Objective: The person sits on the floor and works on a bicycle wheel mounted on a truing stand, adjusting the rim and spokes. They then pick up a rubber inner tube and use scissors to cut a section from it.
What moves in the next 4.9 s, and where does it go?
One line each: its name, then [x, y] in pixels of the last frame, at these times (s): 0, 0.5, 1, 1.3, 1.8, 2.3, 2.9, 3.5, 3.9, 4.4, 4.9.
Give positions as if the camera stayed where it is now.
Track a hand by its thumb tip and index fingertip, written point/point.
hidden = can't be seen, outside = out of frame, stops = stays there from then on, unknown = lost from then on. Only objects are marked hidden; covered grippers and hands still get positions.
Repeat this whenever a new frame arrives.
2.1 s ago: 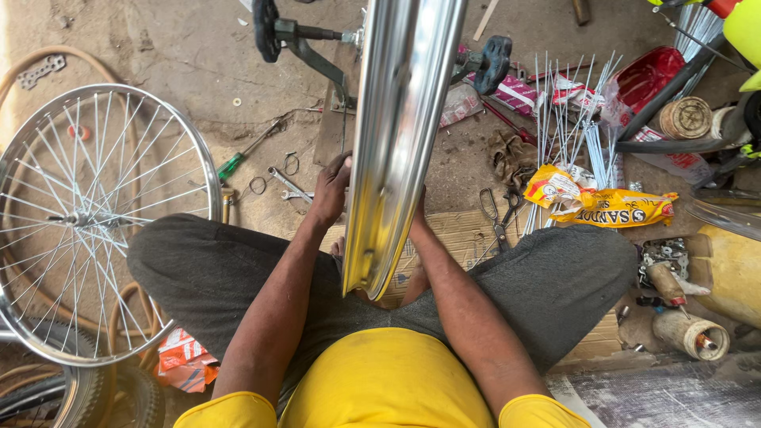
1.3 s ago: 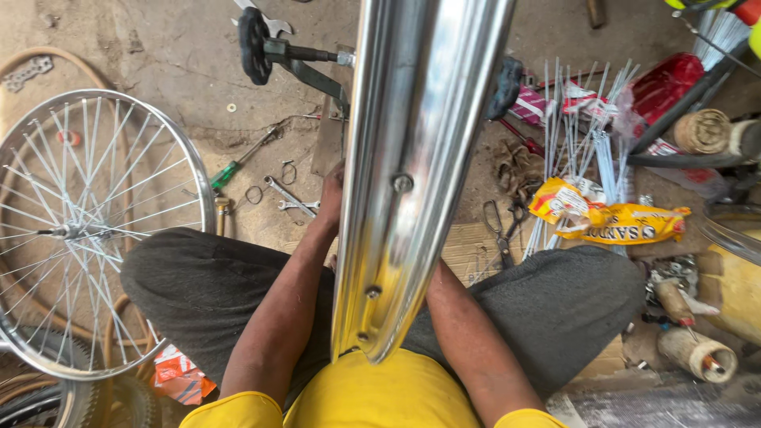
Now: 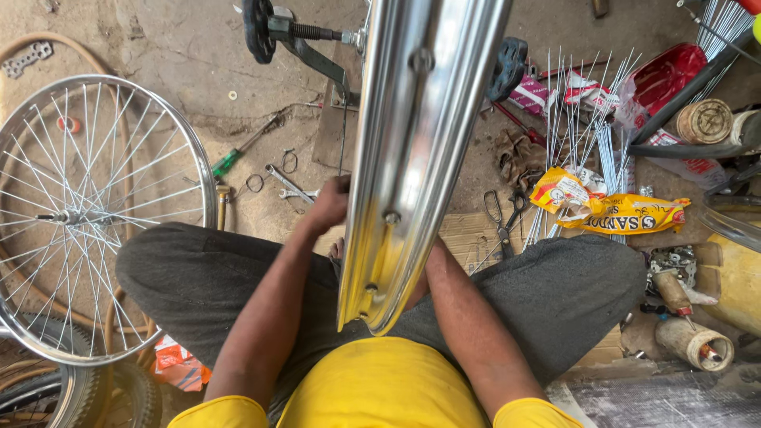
chrome spoked bicycle wheel: [413, 155] [402, 151] [375, 150] [327, 152] [304, 155] [321, 152] [335, 146] [341, 147] [352, 145] [357, 145] [326, 133]
left hand: [365, 196]/[364, 190] [355, 188]/[354, 173] [361, 186]/[356, 186] [347, 204]/[345, 204] [337, 207]/[337, 206] [340, 173]/[341, 172] [344, 176]/[346, 174] [343, 158]/[347, 157] [349, 182]/[355, 179] [355, 182]/[360, 178] [347, 179]/[354, 174]
right hand: [374, 187]/[374, 176] [372, 194]/[371, 182] [368, 197]/[366, 185] [384, 188]/[382, 167] [370, 175]/[368, 162] [363, 193]/[361, 169] [358, 189]/[360, 186] [378, 170]/[380, 157] [386, 158]/[380, 176] [376, 167]/[368, 178] [375, 182]/[372, 175]

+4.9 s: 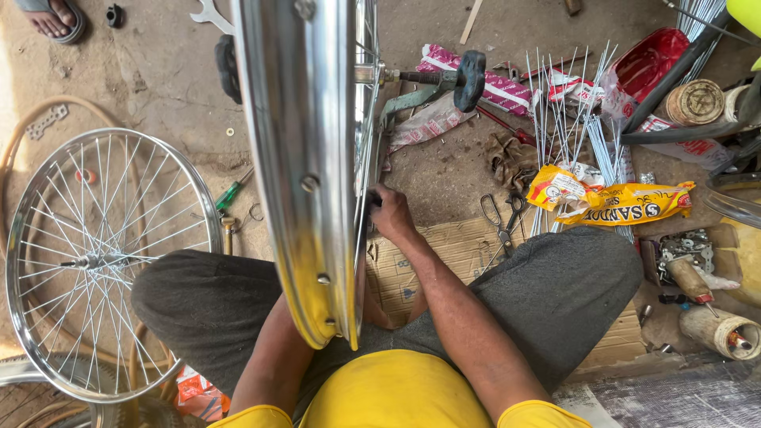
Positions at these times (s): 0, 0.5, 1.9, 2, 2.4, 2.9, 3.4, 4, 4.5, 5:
chrome spoked bicycle wheel: [314, 160] [284, 150] [350, 164] [351, 165] [351, 157] [361, 152] [341, 160] [346, 161] [354, 161] [354, 162]
small dark spoke wrench: [373, 199] [377, 199] hidden hidden hidden hidden [393, 206] hidden hidden hidden
left hand: [335, 204]/[343, 197] [304, 198]/[315, 189] [296, 178]/[318, 132] [282, 220]/[304, 145] [284, 210]/[335, 159] [318, 179]/[326, 178] [360, 125]/[365, 126] [360, 127]/[364, 129] [348, 144]/[353, 146] [349, 145]/[354, 147]
right hand: [367, 202]/[364, 195] [371, 205]/[374, 192] [389, 176]/[387, 160] [391, 172]/[387, 164] [396, 168]/[383, 175] [394, 170]/[385, 183] [382, 205]/[383, 197] [372, 232]/[377, 229] [376, 234]/[379, 233] [372, 239]/[375, 230]

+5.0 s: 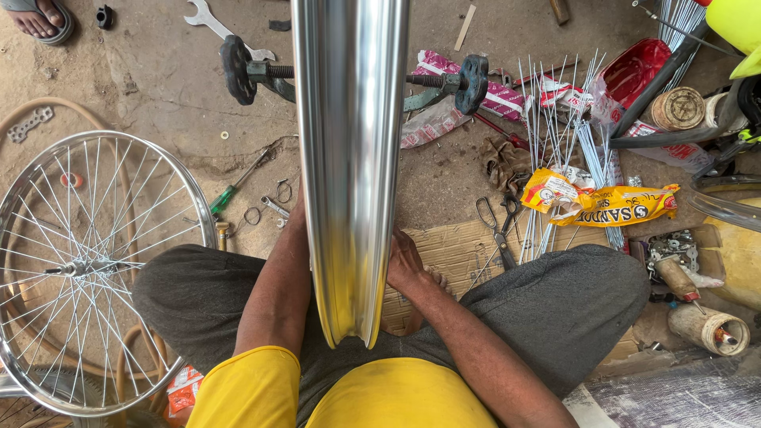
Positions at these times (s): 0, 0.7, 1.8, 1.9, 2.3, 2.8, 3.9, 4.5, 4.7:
chrome spoked bicycle wheel: [350, 166] [354, 167] [347, 168] [357, 171] [375, 177] [378, 182] [326, 153] [373, 118] [382, 117]
left hand: [345, 150]/[349, 152] [344, 156]/[345, 151] [362, 246]/[364, 230] [361, 248]/[360, 234] [356, 258]/[362, 248] [359, 261]/[367, 254] [328, 242]/[319, 239] [355, 229]/[298, 133] [364, 201]/[332, 113]
right hand: [368, 243]/[371, 234] [365, 248]/[367, 241] [385, 223]/[382, 211] [370, 233]/[371, 222] [363, 257]/[364, 248] [357, 268]/[362, 235] [364, 211]/[331, 180] [373, 132]/[408, 104] [374, 155]/[401, 124]

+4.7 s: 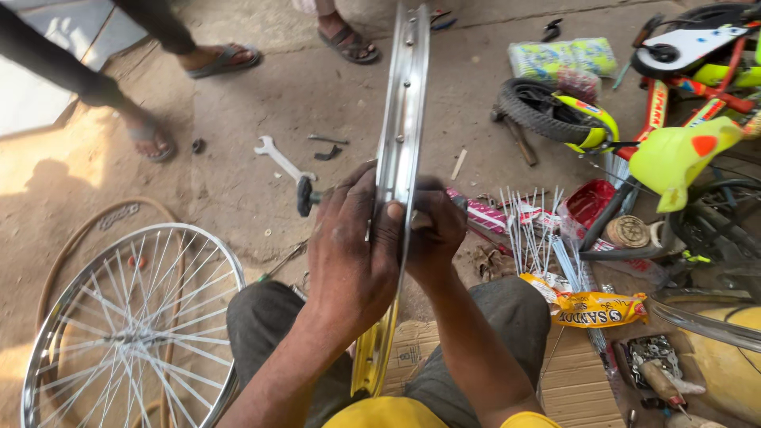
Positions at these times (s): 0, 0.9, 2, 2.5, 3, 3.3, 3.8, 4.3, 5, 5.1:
chrome spoked bicycle wheel: [397, 178] [377, 180] [399, 195] [399, 200] [400, 198] [393, 197] [393, 207] [398, 198] [387, 220] [389, 219]
left hand: [388, 208]/[378, 171] [375, 247]/[369, 218] [393, 221]/[375, 183] [391, 219]/[376, 185] [392, 232]/[377, 192] [389, 235]/[380, 195] [392, 239]/[378, 170] [341, 310]/[366, 302] [340, 338]/[344, 314] [339, 342]/[342, 314]
right hand: [389, 200]/[405, 187] [374, 165]/[357, 154] [408, 223]/[402, 217] [380, 231]/[396, 227] [385, 243]/[384, 227] [412, 250]/[394, 226] [385, 240]/[388, 230] [416, 233]/[413, 234] [375, 243]/[371, 248] [374, 243]/[371, 248]

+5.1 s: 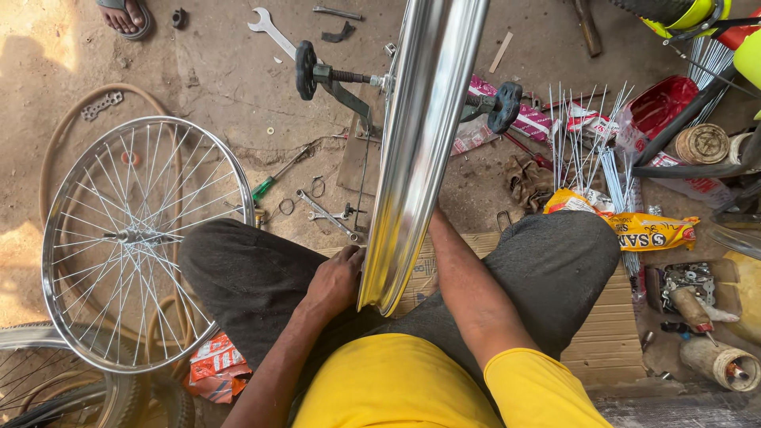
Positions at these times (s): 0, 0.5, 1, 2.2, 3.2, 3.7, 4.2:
left hand: [360, 275]/[363, 247] [361, 275]/[362, 247] [362, 275]/[365, 248] [362, 272]/[368, 247] [359, 269]/[366, 247] [367, 262]/[368, 253] [358, 307]/[349, 304]

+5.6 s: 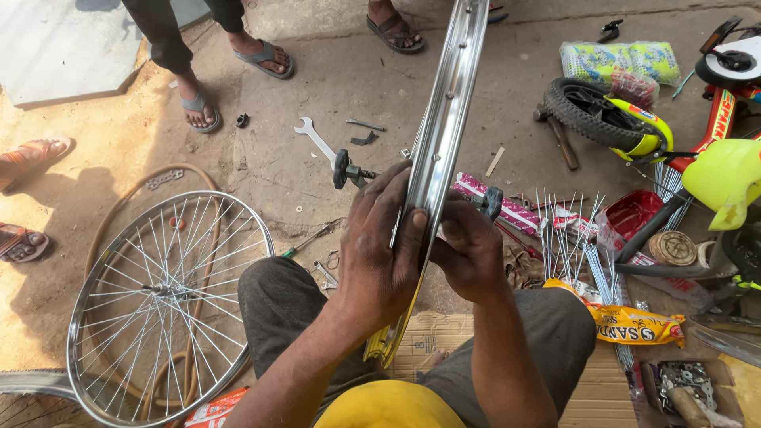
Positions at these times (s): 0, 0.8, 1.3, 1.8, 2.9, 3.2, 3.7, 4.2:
left hand: [415, 212]/[408, 168] [425, 218]/[414, 175] [400, 210]/[402, 176] [429, 227]/[419, 195] [424, 241]/[415, 212] [424, 249]/[416, 218] [427, 200]/[428, 183] [415, 235]/[411, 206]
right hand: [428, 237]/[427, 213] [413, 212]/[427, 208] [443, 220]/[431, 197] [430, 227]/[433, 220] [434, 127]/[452, 136] [461, 143]/[447, 119] [446, 116]/[435, 106] [427, 240]/[436, 228]

